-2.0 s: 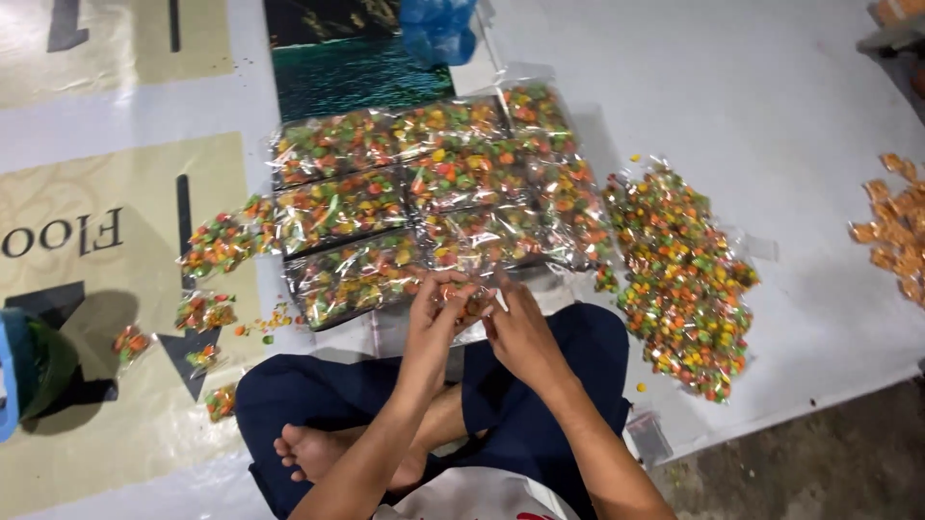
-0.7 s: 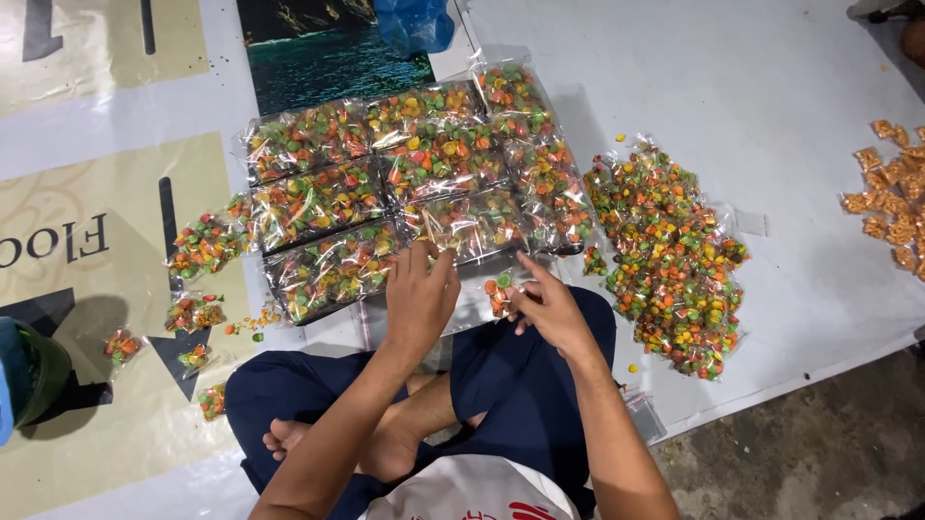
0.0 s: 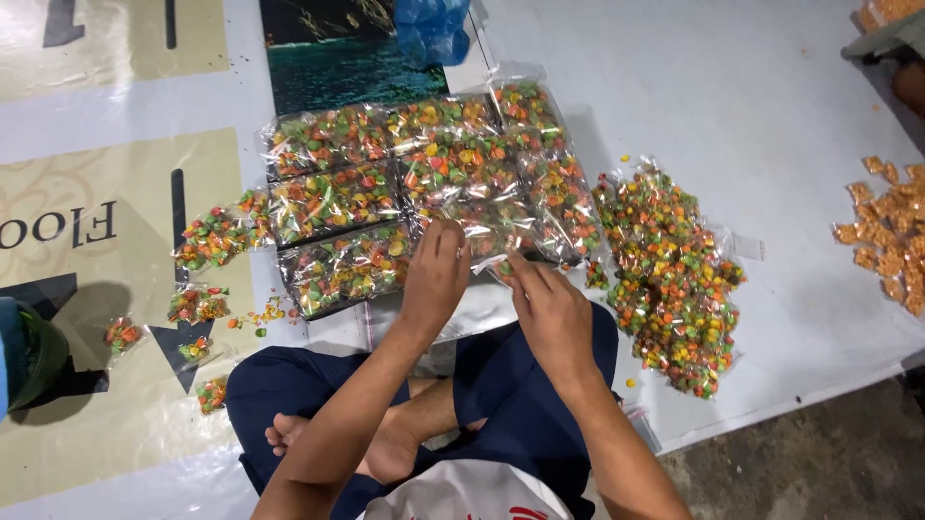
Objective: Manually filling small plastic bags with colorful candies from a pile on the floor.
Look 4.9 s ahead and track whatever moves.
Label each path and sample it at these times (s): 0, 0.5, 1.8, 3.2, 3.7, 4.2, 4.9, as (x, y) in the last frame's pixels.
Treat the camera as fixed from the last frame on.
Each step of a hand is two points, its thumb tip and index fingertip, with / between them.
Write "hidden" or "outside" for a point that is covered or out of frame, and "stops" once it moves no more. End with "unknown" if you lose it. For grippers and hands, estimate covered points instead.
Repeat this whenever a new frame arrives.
small packet of colorful candies: (502, 270) (501, 233) hidden hidden hidden hidden hidden
left hand: (465, 240)/(463, 244) (462, 246)/(479, 226) (486, 240)/(502, 213) (470, 275)/(481, 267) (210, 300)/(203, 281) (216, 300)/(187, 306) (228, 312)/(204, 293)
right hand: (518, 280)/(511, 254) (508, 257)/(500, 237) (487, 171)/(491, 176) (525, 275)/(510, 246) (498, 291)/(486, 260) (500, 292)/(491, 262) (506, 297)/(494, 265)

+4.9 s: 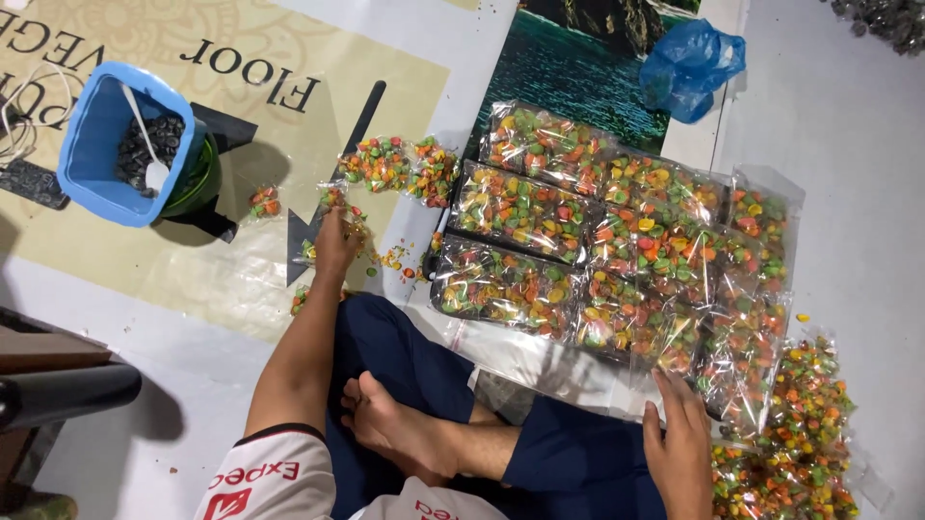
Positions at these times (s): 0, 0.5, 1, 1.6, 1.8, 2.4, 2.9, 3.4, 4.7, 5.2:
large clear plastic bag of candy packets: (647, 272) (647, 272) (647, 272) (647, 272) (647, 272) (669, 264) (664, 262) (675, 263) (656, 250) (659, 255)
small packet of colorful candies: (334, 199) (340, 196) (524, 310) (666, 480) (678, 480) (685, 391) (729, 404) (703, 326) hidden hidden
left hand: (356, 235)/(346, 207) (369, 225)/(360, 192) (528, 333)/(543, 303) (676, 504)/(693, 483) (692, 508)/(712, 472) (703, 391)/(728, 386) (694, 365)/(709, 371) (745, 379)/(728, 372) (759, 395)/(744, 386) (760, 388)/(747, 383)
right hand: (648, 409)/(656, 371) (650, 409)/(661, 375) (687, 451)/(687, 432) (644, 486)/(662, 464) (659, 486)/(678, 463) (691, 397)/(694, 383) (739, 419)/(743, 401) (706, 327)/(703, 321) (719, 262)/(715, 269) (727, 288)/(736, 277)

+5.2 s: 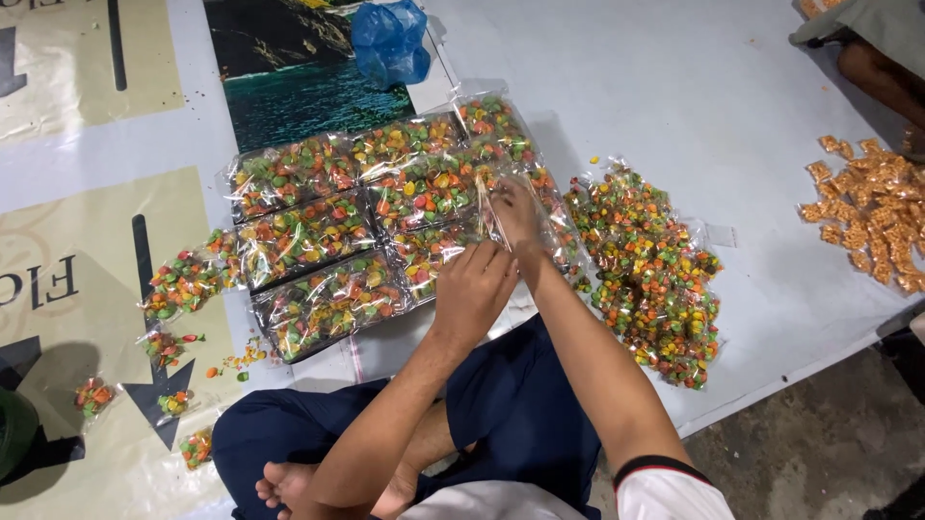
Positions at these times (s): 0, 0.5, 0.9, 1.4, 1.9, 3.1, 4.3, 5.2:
small packet of colorful candies: (581, 285) (581, 285) (581, 285) (580, 276) (594, 293) (535, 340) (540, 350) (568, 310)
left hand: (514, 258)/(507, 261) (497, 257)/(495, 259) (496, 254)/(497, 256) (495, 260)/(500, 255) (506, 277)/(498, 250) (530, 318)/(532, 310) (536, 336)/(538, 319) (538, 318)/(517, 295)
right hand: (498, 198)/(502, 186) (594, 332)/(578, 328) (598, 290)/(596, 284) (573, 270)/(589, 269) (601, 288)/(607, 286) (551, 325)/(543, 324) (557, 334)/(544, 324) (572, 318)/(574, 302)

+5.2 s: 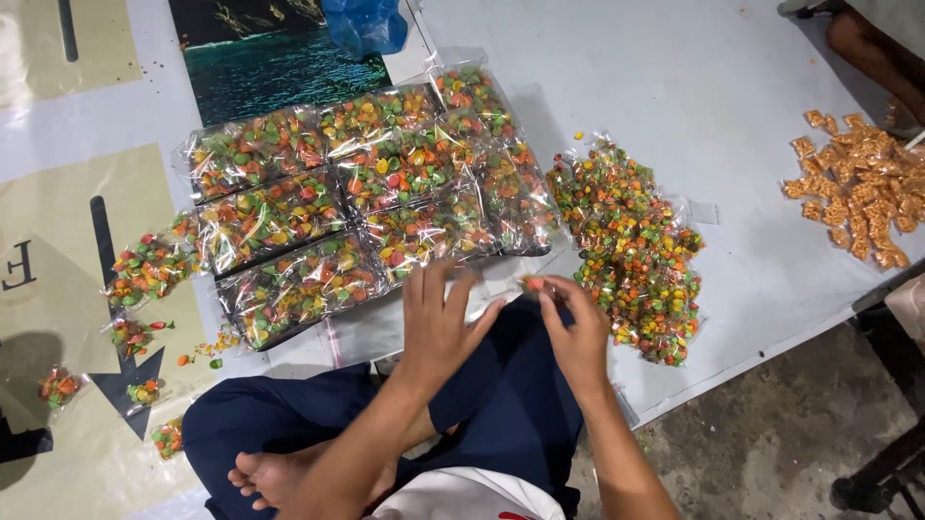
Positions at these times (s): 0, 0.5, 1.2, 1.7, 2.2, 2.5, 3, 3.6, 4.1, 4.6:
large clear plastic bag of candy packets: (409, 192) (428, 181) (435, 177) (436, 172) (433, 175) (432, 176) (437, 177) (442, 182) (452, 171) (453, 182)
left hand: (503, 296)/(481, 272) (490, 224)/(485, 222) (498, 220)/(501, 220) (500, 225)/(505, 219) (511, 228)/(513, 231) (508, 233)/(513, 231) (494, 247)/(501, 243) (466, 270)/(473, 245) (453, 223)/(470, 176) (404, 216)/(420, 201)
right hand: (541, 296)/(543, 279) (490, 230)/(487, 230) (474, 184)/(469, 168) (481, 156)/(479, 151) (476, 154)/(481, 156) (480, 160)/(482, 142) (472, 204)/(477, 161) (563, 233)/(567, 231) (589, 180)/(587, 186) (560, 234)/(554, 247)

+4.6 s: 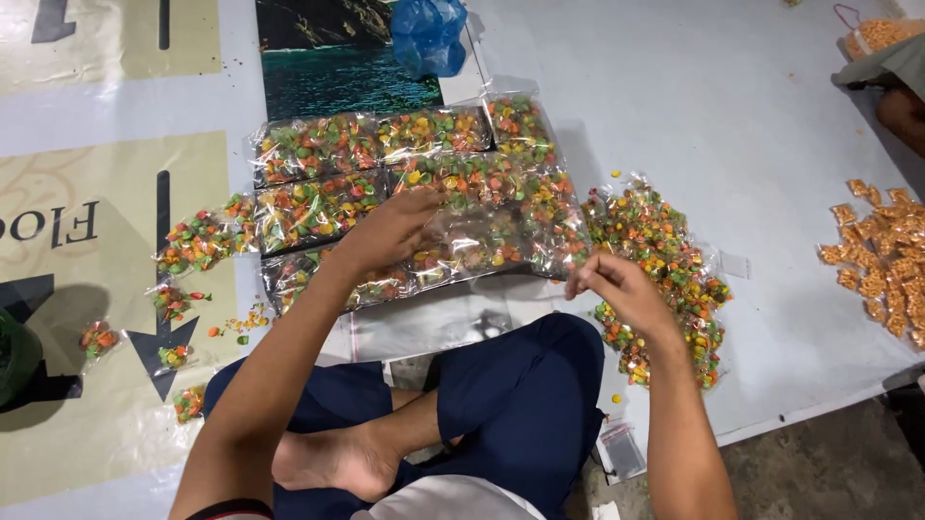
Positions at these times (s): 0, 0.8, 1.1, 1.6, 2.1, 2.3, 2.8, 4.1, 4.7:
large clear plastic bag of candy packets: (484, 205) (457, 212) (465, 214) (469, 212) (467, 213) (468, 214) (460, 205) (458, 212) (459, 216)
left hand: (436, 230)/(452, 218) (424, 248)/(443, 236) (424, 239)/(441, 227) (414, 238)/(429, 219) (418, 235)/(426, 219) (410, 228)/(422, 221) (397, 212)/(399, 234) (401, 200)/(400, 200) (401, 190)/(394, 187)
right hand: (585, 267)/(578, 279) (507, 211)/(487, 205) (535, 231)/(506, 197) (528, 219)/(516, 213) (521, 243)/(514, 213) (525, 227)/(514, 222) (535, 230)/(528, 236) (515, 205)/(518, 210) (513, 196)/(519, 198)

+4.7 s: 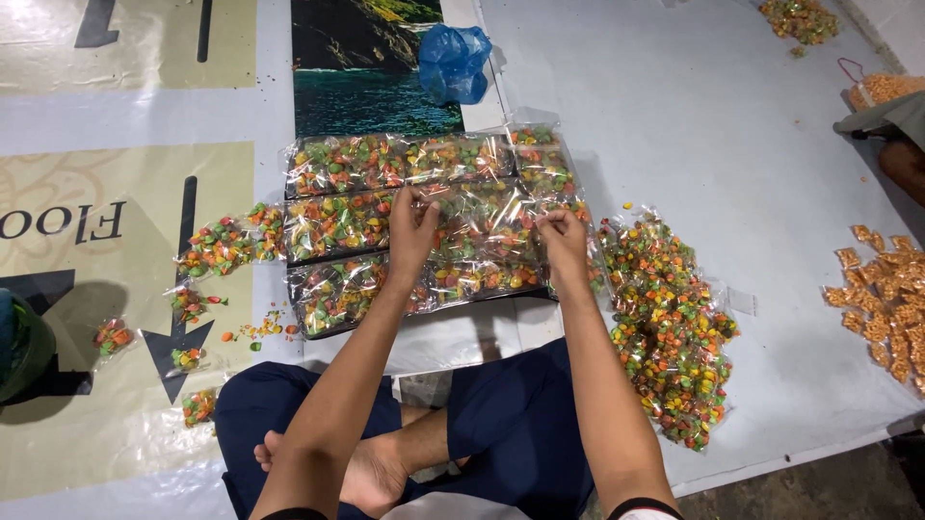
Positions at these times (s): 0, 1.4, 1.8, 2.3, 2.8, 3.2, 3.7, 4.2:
large clear plastic bag of candy packets: (486, 234) (472, 346) (465, 350) (459, 370) (464, 347) (470, 354) (461, 358) (462, 346)
left hand: (433, 206)/(426, 203) (415, 320)/(418, 310) (412, 316)/(410, 311) (410, 338)/(434, 341) (400, 318)/(406, 297) (413, 338)/(415, 312) (400, 328)/(400, 307) (387, 319)/(385, 299)
right hand: (539, 217)/(545, 219) (543, 319)/(541, 325) (539, 322)/(536, 329) (532, 336)/(519, 337) (529, 317)/(552, 269) (544, 325)/(541, 296) (555, 360)/(560, 325) (522, 358)/(536, 326)

